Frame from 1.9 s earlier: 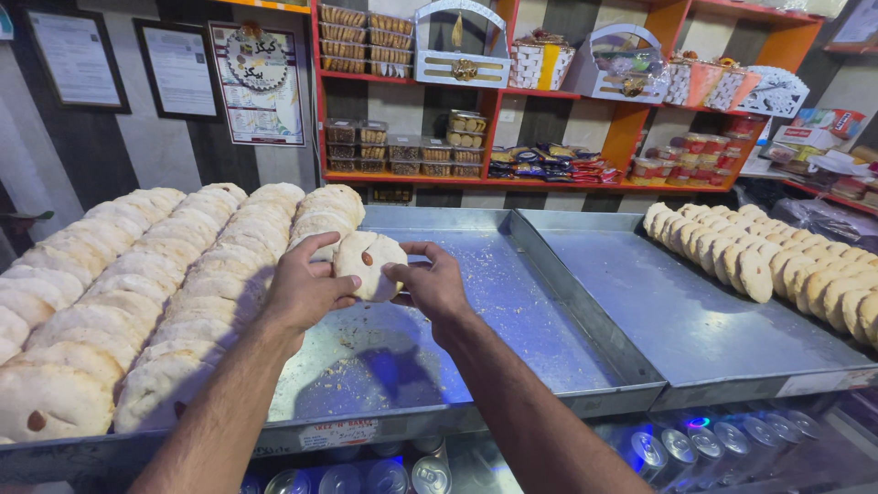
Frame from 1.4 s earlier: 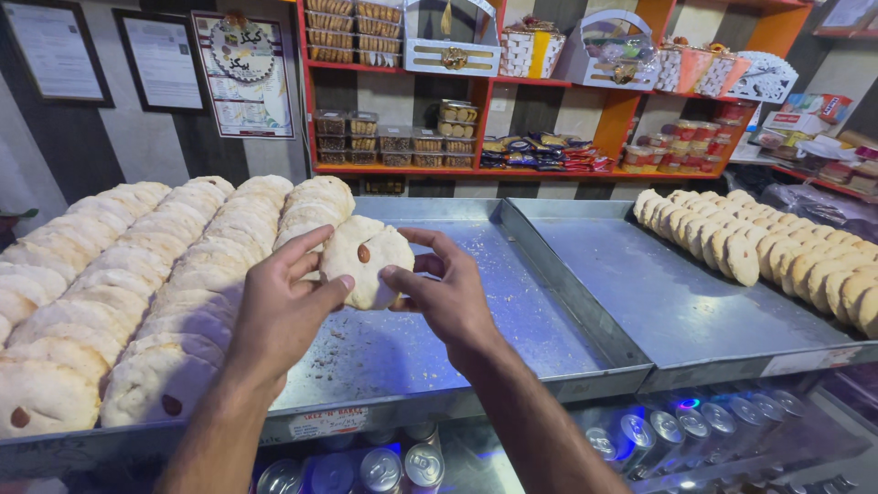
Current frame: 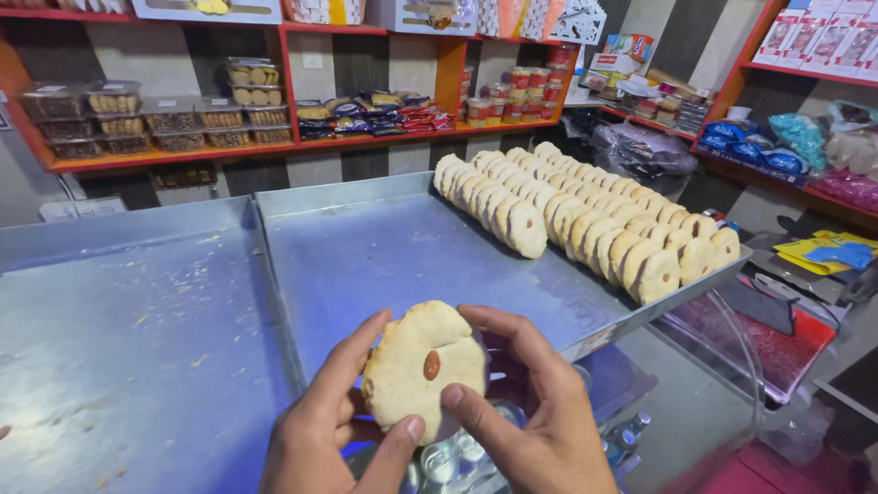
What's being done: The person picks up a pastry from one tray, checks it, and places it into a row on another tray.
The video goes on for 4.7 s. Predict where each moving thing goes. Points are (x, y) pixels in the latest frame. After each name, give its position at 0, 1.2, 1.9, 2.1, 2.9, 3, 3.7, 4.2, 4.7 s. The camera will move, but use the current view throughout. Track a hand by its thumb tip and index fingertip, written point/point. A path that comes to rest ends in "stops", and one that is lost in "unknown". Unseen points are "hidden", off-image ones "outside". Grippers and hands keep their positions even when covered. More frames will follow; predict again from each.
round almond-topped pastry: (425, 370) (523, 245) (525, 250) (529, 250) (523, 247) (533, 245) (540, 247) stops
left hand: (411, 423)/(384, 312) (520, 250)/(495, 219) (512, 198)/(474, 209) (510, 199)/(475, 211) (497, 217)/(459, 221) (495, 225)/(461, 222) (488, 266)/(491, 273) (283, 403)/(286, 435) outside
right hand: (441, 394)/(453, 317) (533, 274)/(532, 213) (537, 278)/(538, 210) (535, 279)/(541, 213) (533, 256)/(549, 204) (540, 244)/(549, 204) (544, 251)/(566, 283) (353, 386)/(422, 430) outside

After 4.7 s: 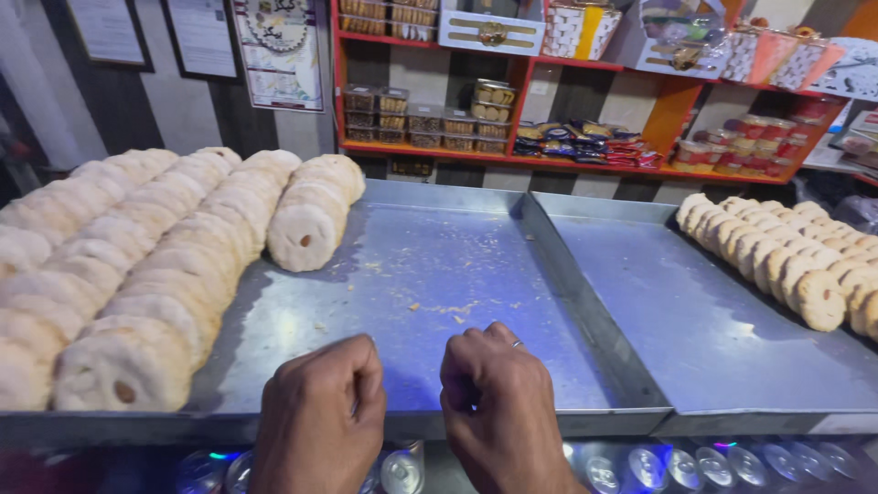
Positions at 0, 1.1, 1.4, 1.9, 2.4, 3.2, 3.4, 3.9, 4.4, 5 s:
round almond-topped pastry: (302, 239) (302, 239) (311, 237) (310, 235) (309, 235) (347, 236) (329, 244) (336, 255) (344, 258) (344, 263)
left hand: (358, 387)/(361, 392) (308, 251)/(302, 222) (305, 254)/(301, 214) (312, 256)/(306, 221) (299, 244)/(297, 215) (341, 247)/(309, 217) (320, 239)/(301, 226) (335, 250)/(315, 231) (341, 265)/(318, 229) (337, 282)/(329, 228)
right hand: (466, 403)/(459, 391) (328, 257)/(356, 247) (320, 260)/(344, 249) (309, 263)/(335, 250) (304, 268)/(326, 250) (373, 255)/(375, 256) (357, 262)/(366, 255) (348, 255)/(365, 233) (354, 254)/(365, 225) (358, 274)/(374, 234)

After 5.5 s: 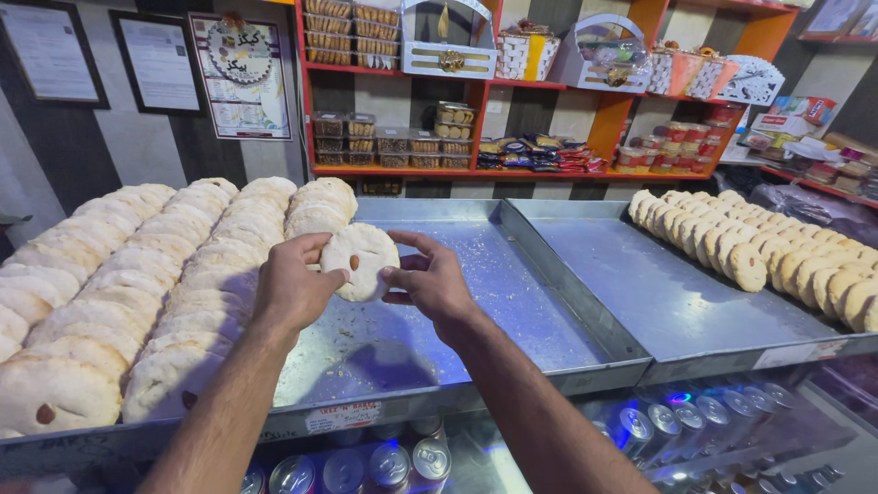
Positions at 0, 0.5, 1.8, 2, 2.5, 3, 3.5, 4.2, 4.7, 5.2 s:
round almond-topped pastry: (359, 262) (359, 277) (730, 365) (795, 347) (836, 287) (774, 260) (772, 270) (752, 270) (741, 266) (737, 268)
left hand: (343, 275)/(330, 239) (345, 305)/(324, 241) (693, 412)/(629, 328) (773, 389)/(712, 319) (829, 315)/(797, 257) (764, 276)/(759, 234) (722, 269)/(719, 251) (727, 270)/(711, 252) (721, 247)/(692, 241) (717, 231)/(670, 238)
right hand: (379, 273)/(387, 235) (393, 294)/(397, 238) (800, 376)/(775, 318) (852, 367)/(836, 313) (847, 314)/(866, 261) (764, 291)/(794, 236) (760, 295)/(785, 251) (750, 297)/(769, 248) (746, 292)/(762, 243) (745, 290)/(762, 247)

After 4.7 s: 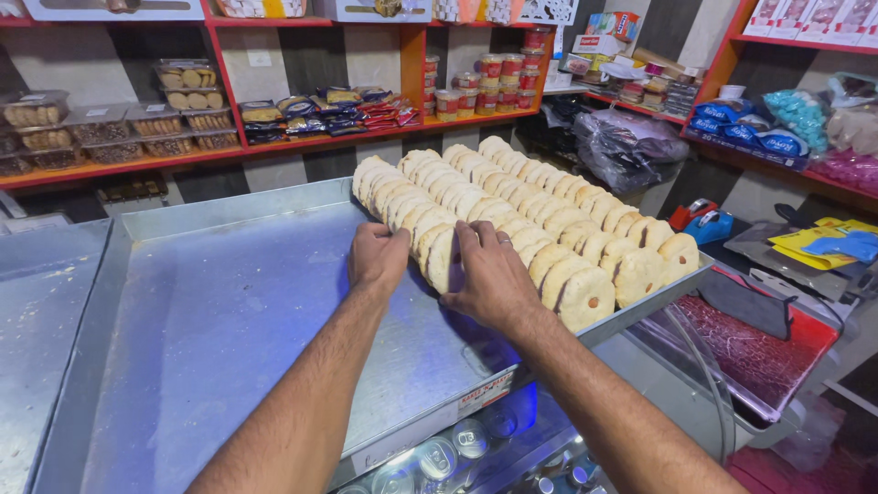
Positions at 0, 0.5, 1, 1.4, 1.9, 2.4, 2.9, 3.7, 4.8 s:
left hand: (414, 240)/(394, 232) (420, 213)/(387, 225) (453, 249)/(387, 224) (454, 257)/(389, 229) (445, 250)/(384, 224) (416, 243)/(398, 242) (417, 260)/(416, 247) (441, 256)/(386, 227) (391, 291)/(388, 280)
right hand: (442, 303)/(462, 225) (436, 302)/(461, 231) (437, 306)/(465, 237) (435, 302)/(468, 237) (445, 312)/(456, 264) (446, 305)/(460, 248) (444, 307)/(458, 256) (448, 300)/(460, 250) (426, 307)/(429, 309)

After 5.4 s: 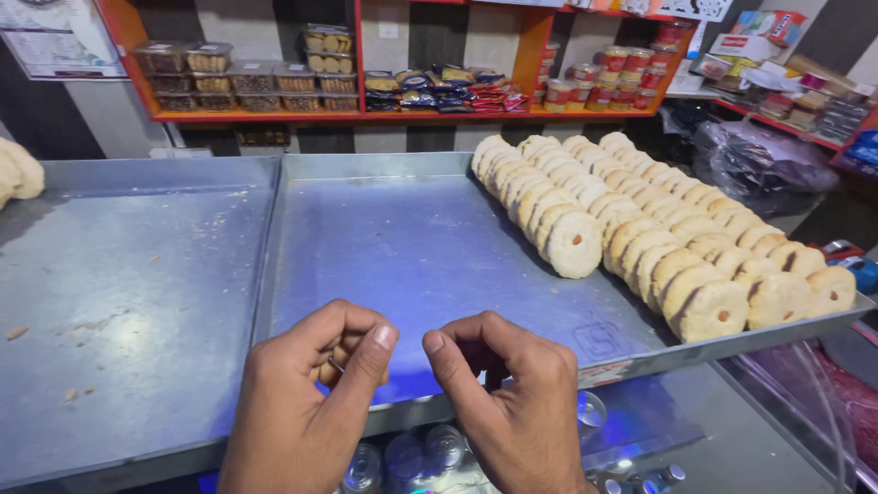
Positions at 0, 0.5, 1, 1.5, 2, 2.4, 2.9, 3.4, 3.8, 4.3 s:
left hand: (388, 330)/(397, 357) (53, 374)/outside outside outside outside outside outside outside outside outside
right hand: (433, 337)/(438, 359) (101, 394)/(113, 404) outside outside outside outside outside outside outside outside

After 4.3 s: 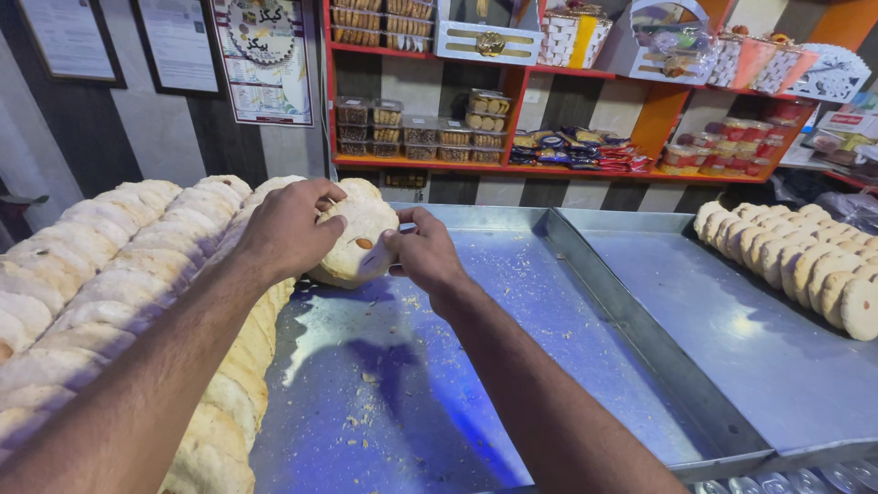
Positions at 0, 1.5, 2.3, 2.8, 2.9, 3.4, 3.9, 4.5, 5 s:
round almond-topped pastry: (357, 239) (455, 381) (705, 473) outside outside outside (867, 321) (850, 314) (853, 314)
left hand: (339, 223)/(345, 204) (454, 412)/(411, 313) (701, 489)/(657, 403) outside outside outside (868, 326)/(849, 290) (850, 323)/(840, 290) (856, 323)/(827, 287)
right hand: (386, 234)/(390, 223) (502, 414)/(502, 324) outside/(763, 432) outside outside outside (874, 359)/outside (852, 347)/(877, 291) (866, 352)/outside

